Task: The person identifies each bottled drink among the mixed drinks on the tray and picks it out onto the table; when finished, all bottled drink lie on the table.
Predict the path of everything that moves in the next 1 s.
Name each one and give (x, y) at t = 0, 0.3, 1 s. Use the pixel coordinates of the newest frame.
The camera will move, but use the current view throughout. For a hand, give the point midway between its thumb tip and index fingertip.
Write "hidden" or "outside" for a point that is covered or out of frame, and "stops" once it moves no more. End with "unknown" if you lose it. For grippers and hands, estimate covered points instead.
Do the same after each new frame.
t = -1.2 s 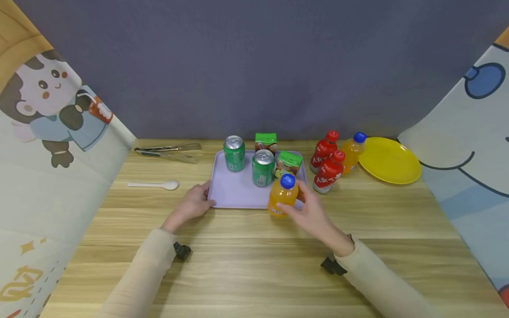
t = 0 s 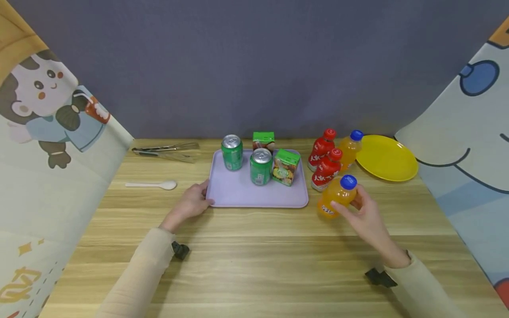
orange soda bottle with blue cap: (337, 198) (349, 191) (353, 179)
right hand: (340, 194) (352, 188) (357, 174)

